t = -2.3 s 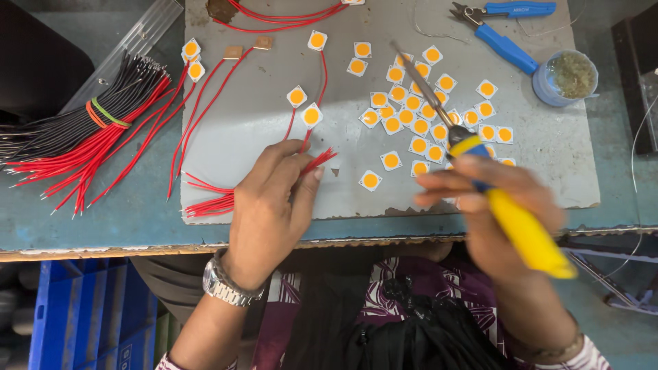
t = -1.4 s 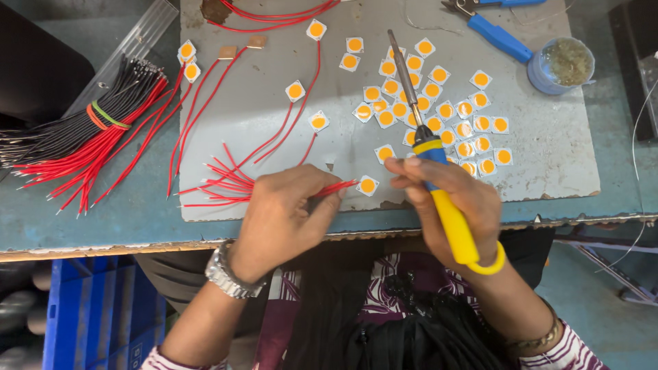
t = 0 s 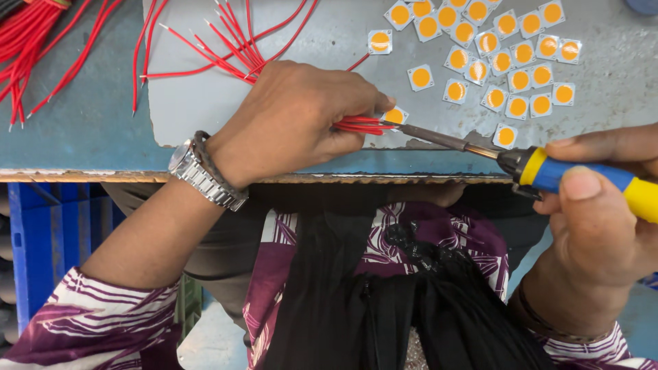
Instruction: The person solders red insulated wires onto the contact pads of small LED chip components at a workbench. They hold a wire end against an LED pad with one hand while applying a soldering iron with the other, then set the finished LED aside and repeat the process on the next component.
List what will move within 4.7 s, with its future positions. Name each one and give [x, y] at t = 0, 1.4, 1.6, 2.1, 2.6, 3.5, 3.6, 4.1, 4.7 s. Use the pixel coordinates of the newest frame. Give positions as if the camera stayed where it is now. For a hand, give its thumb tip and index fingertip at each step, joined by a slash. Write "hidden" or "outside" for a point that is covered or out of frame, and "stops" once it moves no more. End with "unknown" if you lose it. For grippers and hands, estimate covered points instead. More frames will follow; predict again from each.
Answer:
yellow and blue soldering iron: [545, 173] [539, 167] [532, 165] [552, 160] [533, 159] [610, 64] [581, 29] [486, 47] [483, 53]
small bunch of red wires: [298, 101] [297, 104] [295, 105] [296, 105] [296, 107] [292, 107] [275, 89] [299, 101] [308, 114]
square yellow LED chip: [380, 42] [380, 42] [380, 42] [380, 42] [380, 42] [381, 47] [363, 26] outside outside
square yellow LED chip: [394, 116] [393, 119] [393, 119] [392, 120] [392, 119] [392, 121] [386, 67] [412, 64] [408, 92]
square yellow LED chip: [419, 78] [419, 78] [419, 78] [419, 78] [419, 78] [419, 78] [419, 78] [399, 112] [403, 116]
left hand: [355, 130]/[378, 107] [357, 132]/[381, 111] [355, 133]/[378, 112] [353, 135]/[378, 109] [352, 136]/[374, 110] [350, 134]/[361, 109] [342, 106]/[342, 82] [369, 110]/[370, 87] [374, 137]/[374, 116]
right hand: [588, 180]/[572, 169] [575, 162]/[567, 157] [570, 162]/[564, 160] [597, 164]/[576, 161] [574, 159]/[556, 154] [627, 130]/[620, 79] [544, 94]/[553, 59] [417, 116]/[444, 79] [409, 129]/[459, 81]

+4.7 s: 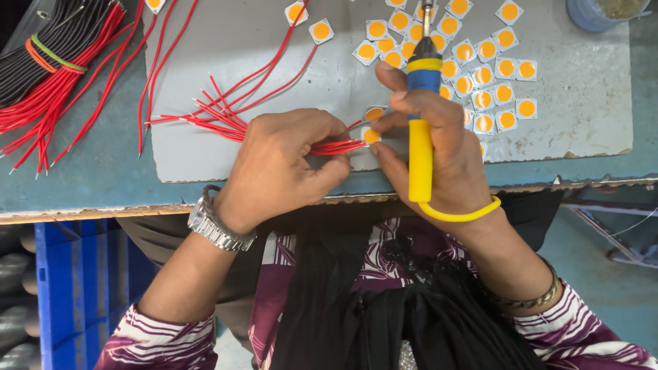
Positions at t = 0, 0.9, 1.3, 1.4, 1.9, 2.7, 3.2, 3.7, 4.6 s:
yellow and blue soldering iron: [425, 77] [489, 99] [599, 163] [588, 180] [504, 174] [509, 164] [490, 164] [486, 165] [461, 173]
left hand: [341, 156]/[339, 138] [347, 159]/[363, 134] [340, 155]/[353, 135] [339, 156]/[354, 133] [334, 158]/[350, 134] [334, 160]/[348, 136] stops
right hand: [375, 147]/[402, 103] [462, 143]/[493, 103] [609, 187]/[619, 171] [598, 193]/[599, 179] [535, 187]/[527, 187] [536, 172]/[526, 174] [512, 167]/[516, 165] [517, 169]/[516, 166] [483, 178]/[494, 166]

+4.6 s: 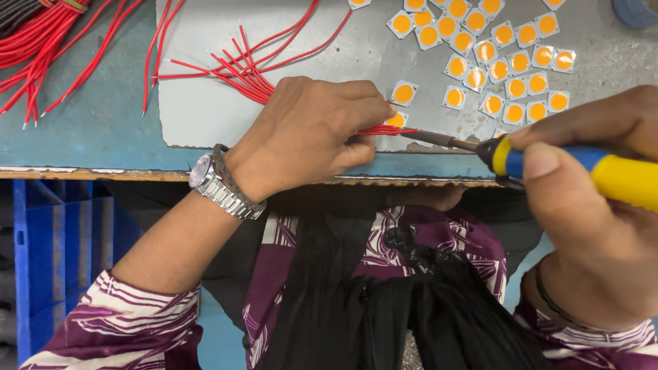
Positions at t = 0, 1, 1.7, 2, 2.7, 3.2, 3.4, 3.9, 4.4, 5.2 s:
yellow and blue soldering iron: [511, 159] [523, 141] outside outside outside [446, 28] [442, 45] [533, 50] outside outside
small bunch of red wires: [305, 112] [305, 112] [303, 106] [273, 81] [243, 70] [275, 98] [285, 101] [302, 109] [286, 102] [292, 96]
square yellow LED chip: [404, 94] [404, 94] [397, 94] [353, 61] outside stops
square yellow LED chip: [396, 121] [395, 119] [388, 123] [351, 76] outside stops
square yellow LED chip: [402, 25] [402, 25] [402, 25] [402, 25] [395, 28] [394, 96] [389, 108] [386, 112] [365, 114] [374, 110]
left hand: [361, 140]/[379, 118] [361, 138]/[378, 116] [365, 140]/[374, 116] [343, 93]/[333, 82] [315, 74]/[321, 47] [344, 110]/[347, 95] [357, 115]/[355, 102] [363, 130]/[364, 116] [353, 126]/[350, 113] [357, 118]/[366, 100]
right hand: [541, 166]/[545, 156] [558, 145]/[553, 136] outside outside [435, 85]/outside [404, 108]/[424, 43] [403, 113]/[421, 54] [488, 109]/[532, 56] outside outside

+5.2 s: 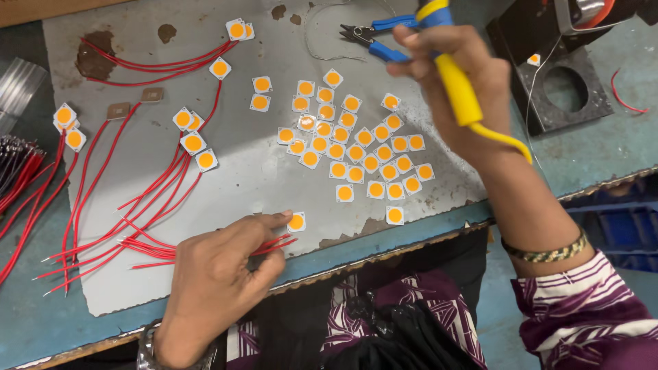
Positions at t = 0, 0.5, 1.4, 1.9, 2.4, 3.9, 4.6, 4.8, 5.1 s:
yellow and blue soldering iron: [435, 15] [330, 38] [502, 140] [513, 178] [621, 225] [560, 202] [585, 199] [592, 203] [513, 235]
small bunch of red wires: [208, 253] [198, 272] [211, 278] [227, 292] [223, 281] [213, 259] [215, 262] [220, 264] [227, 267]
square yellow LED chip: [295, 221] [291, 229] [303, 227] [309, 232] [301, 231] [299, 224] [299, 225] [303, 225] [307, 224]
short piece of solder wire: [311, 46] [289, 57] [423, 198] [334, 125] stops
left hand: [271, 249]/[275, 231] [259, 266]/[265, 244] [275, 273]/[279, 250] [289, 281]/[295, 260] [290, 270]/[297, 246] [278, 253]/[276, 245] [280, 254]/[284, 236] [284, 256]/[291, 236] [288, 257]/[290, 242]
right hand: [413, 67]/[410, 45] [360, 82]/[324, 62] [460, 177]/[481, 163] [469, 207]/[494, 201] outside/[651, 210] [596, 215]/[583, 207] [629, 213]/[597, 206] [636, 224]/[596, 210] [560, 243]/[536, 235]

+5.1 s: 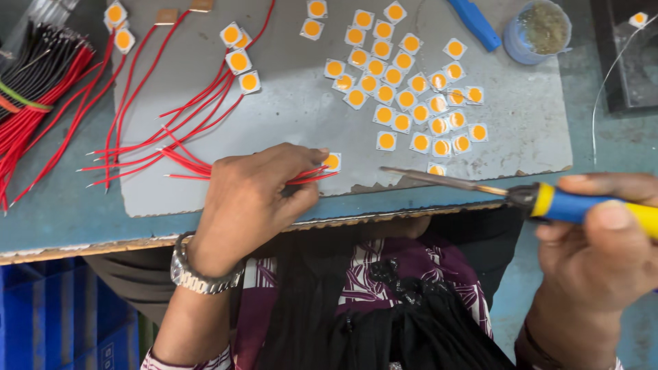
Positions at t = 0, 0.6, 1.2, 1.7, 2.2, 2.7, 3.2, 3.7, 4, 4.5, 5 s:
yellow and blue soldering iron: [555, 202] [445, 178] [441, 171] [439, 165] [442, 161] [435, 154] [450, 160] [502, 104] [368, 50] [519, 46] outside
small bunch of red wires: [247, 178] [243, 175] [243, 174] [243, 174] [245, 174] [243, 171] [242, 174] [234, 175] [182, 168] [152, 176] [184, 176]
square yellow LED chip: [331, 161] [330, 157] [330, 157] [330, 156] [330, 157] [329, 156] [327, 157] [322, 159] [262, 81] [240, 90] [258, 97]
left hand: [308, 181]/[313, 165] [302, 181]/[307, 161] [300, 180]/[307, 156] [300, 181]/[305, 158] [299, 181]/[306, 158] [297, 181]/[304, 155] [295, 184]/[302, 159] [291, 186]/[292, 164] [243, 137]/[233, 120] [207, 136]/[203, 125] [239, 137]/[231, 128]
right hand: [612, 215]/[584, 206] [472, 169]/[468, 164] [468, 159]/[468, 157] [463, 152]/[463, 153] [473, 141]/[468, 141] [463, 135]/[460, 142] [488, 142]/[480, 146] [551, 115]/[532, 111] [369, 107]/[368, 76] [486, 105]/[514, 68] outside

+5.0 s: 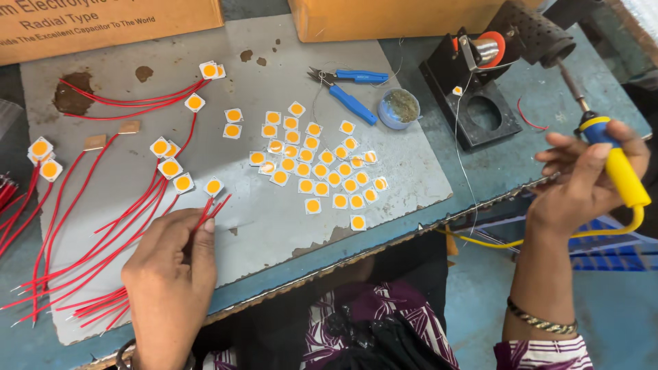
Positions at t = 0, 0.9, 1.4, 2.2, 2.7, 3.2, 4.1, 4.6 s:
yellow and blue soldering iron: [596, 128] [569, 91] [569, 84] hidden hidden hidden hidden hidden
small bunch of red wires: [159, 272] [132, 279] [141, 279] [155, 293] [144, 291] [140, 270] [209, 256] [209, 259]
square yellow LED chip: [214, 187] [163, 173] stops
pile of yellow LED chips: [319, 162] [319, 162] [319, 162] [319, 162] [328, 174] [325, 159] [337, 161] [337, 161]
left hand: [206, 226]/[198, 219] [182, 256]/[187, 237] [199, 254]/[198, 238] [215, 252]/[208, 244] [198, 251]/[194, 240] [193, 237]/[188, 227] [258, 230]/[252, 224] [258, 242]/[256, 236]
right hand: [598, 152]/[607, 137] [586, 109]/[579, 91] [597, 103]/[561, 93] [544, 138]/[522, 124] [223, 173]/[207, 114] [297, 244]/[257, 194] [321, 221]/[306, 206] [309, 232]/[299, 194]

